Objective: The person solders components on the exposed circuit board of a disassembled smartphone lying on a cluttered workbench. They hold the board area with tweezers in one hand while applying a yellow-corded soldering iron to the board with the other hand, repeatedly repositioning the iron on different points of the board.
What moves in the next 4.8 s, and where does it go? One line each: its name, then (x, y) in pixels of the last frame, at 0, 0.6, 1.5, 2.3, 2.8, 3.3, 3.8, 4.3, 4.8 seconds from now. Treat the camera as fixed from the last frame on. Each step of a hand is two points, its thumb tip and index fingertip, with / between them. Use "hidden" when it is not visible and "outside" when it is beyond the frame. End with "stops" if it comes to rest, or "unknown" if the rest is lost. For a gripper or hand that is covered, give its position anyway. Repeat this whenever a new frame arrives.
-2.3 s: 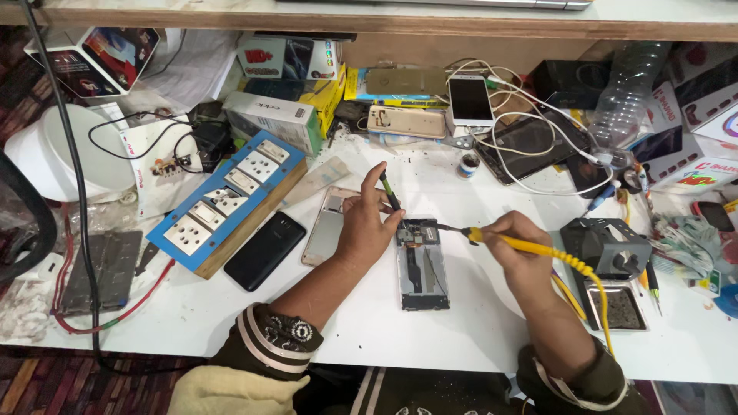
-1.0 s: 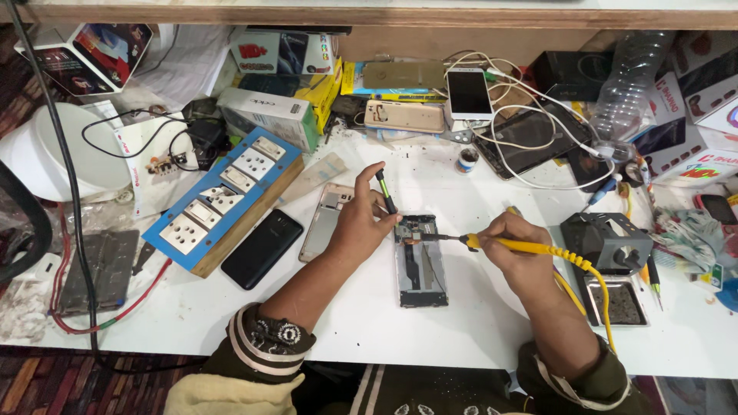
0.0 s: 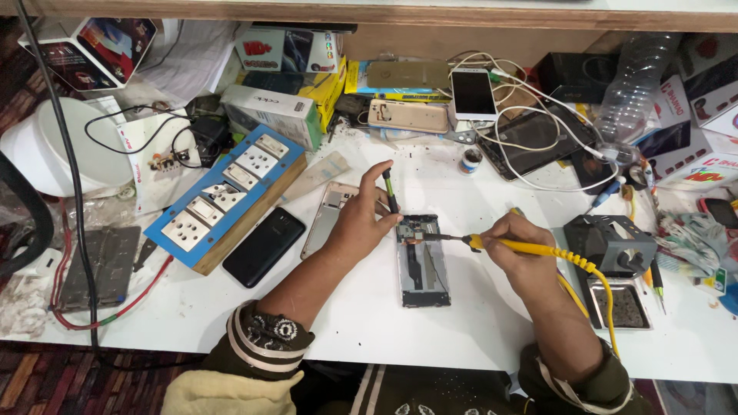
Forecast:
left hand: (400, 221)/(388, 163) (404, 224)/(402, 168) (407, 226)/(398, 167) (404, 223)/(400, 167) (403, 223)/(398, 168) (402, 224)/(398, 169) (403, 220)/(392, 162) (404, 225)/(393, 167) (399, 215)/(382, 159)
right hand: (486, 243)/(491, 240) (489, 240)/(490, 238) (486, 240)/(488, 240) (484, 241)/(488, 240) (489, 240)/(493, 238) (498, 240)/(502, 237) stops

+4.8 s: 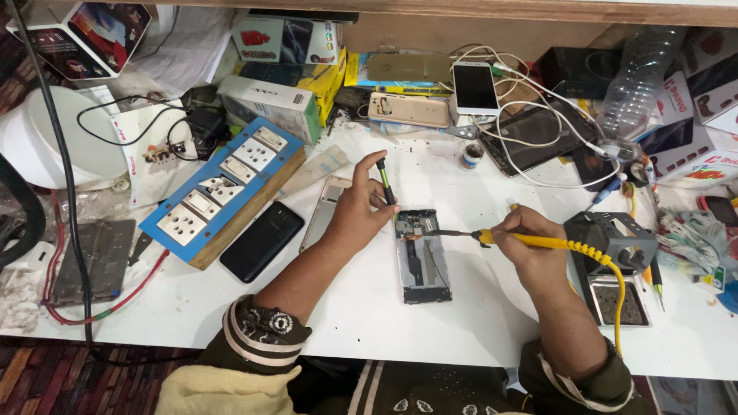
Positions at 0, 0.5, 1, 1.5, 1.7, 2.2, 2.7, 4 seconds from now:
left hand: (398, 210)/(382, 154) (402, 218)/(396, 160) stops

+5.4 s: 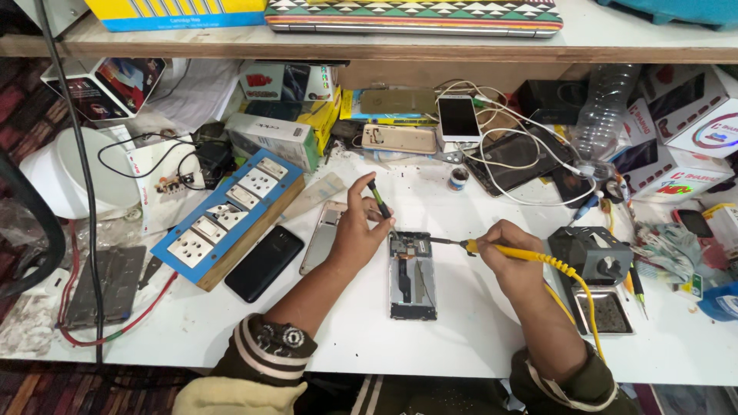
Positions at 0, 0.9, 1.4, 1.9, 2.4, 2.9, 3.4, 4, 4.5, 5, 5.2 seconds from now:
green and black precision screwdriver: (381, 203) (386, 206) (391, 212) stops
left hand: (391, 221)/(370, 175) (396, 225)/(380, 176) (398, 228)/(390, 183) stops

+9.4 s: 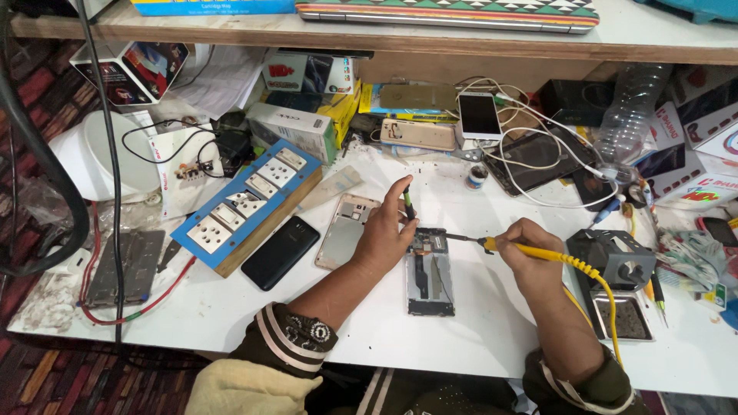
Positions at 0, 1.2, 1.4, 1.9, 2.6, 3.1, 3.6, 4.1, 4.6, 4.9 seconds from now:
yellow soldering iron: (519, 249) (508, 211) (518, 214) (514, 219) (503, 225) (503, 226) (503, 225) (503, 224) (489, 229) (488, 230)
green and black precision screwdriver: (409, 207) (408, 206) (407, 206) (405, 207) (403, 205) (400, 203) (400, 202) stops
disassembled smartphone with exposed circuit board: (429, 272) (448, 263) (438, 269) (432, 272) (431, 272) (425, 272) stops
left hand: (417, 224)/(408, 178) (416, 225)/(406, 175) (416, 224)/(405, 177) (413, 224)/(402, 175) (413, 223)/(399, 174) (409, 222)/(396, 173) (409, 221)/(395, 172) (408, 221)/(392, 170) (407, 221)/(394, 171) (405, 219)/(388, 170)
right hand: (500, 242)/(507, 244) (489, 209)/(496, 208) (498, 211)/(505, 212) (495, 217)/(501, 216) (485, 222)/(491, 221) (484, 222)/(491, 223) (484, 221)/(491, 223) (484, 220)/(490, 222) (472, 225)/(477, 226) (471, 226)/(477, 228)

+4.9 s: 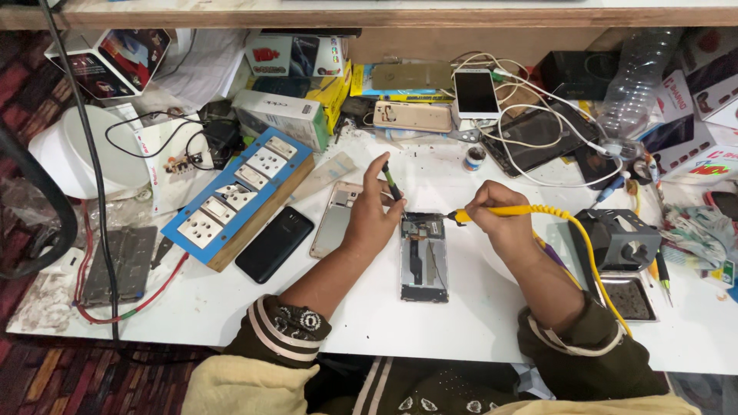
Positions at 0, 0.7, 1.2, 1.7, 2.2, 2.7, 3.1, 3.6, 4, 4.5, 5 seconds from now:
left hand: (404, 205)/(384, 155) (404, 203)/(386, 154) (405, 205)/(386, 155) (406, 206)/(387, 156) (407, 204)/(387, 154) (409, 205)/(390, 156) (409, 206)/(391, 156) stops

